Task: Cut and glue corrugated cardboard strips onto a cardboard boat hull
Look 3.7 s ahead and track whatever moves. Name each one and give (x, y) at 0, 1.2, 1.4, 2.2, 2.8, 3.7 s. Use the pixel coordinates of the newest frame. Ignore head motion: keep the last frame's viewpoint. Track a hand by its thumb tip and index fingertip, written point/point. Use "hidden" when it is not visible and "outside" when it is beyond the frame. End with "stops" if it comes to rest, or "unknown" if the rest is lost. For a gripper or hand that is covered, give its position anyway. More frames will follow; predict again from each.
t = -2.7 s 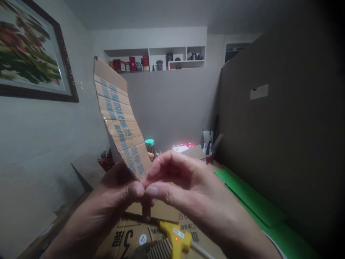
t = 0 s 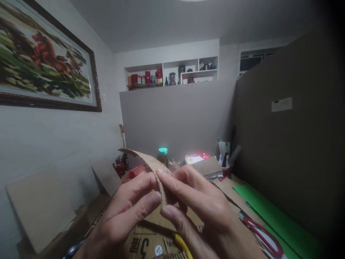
curved cardboard strip with blue print: (150, 163) (140, 166) (140, 165) (144, 166) stops
left hand: (163, 189)/(175, 186) (163, 187)/(164, 200) (164, 189)/(157, 202) (166, 187)/(163, 202) (167, 188)/(163, 204) (165, 190)/(165, 201)
right hand: (169, 204)/(154, 191) (167, 197)/(150, 180) (167, 197)/(149, 175) (163, 200)/(152, 185) (164, 199)/(155, 189) (173, 194)/(158, 187)

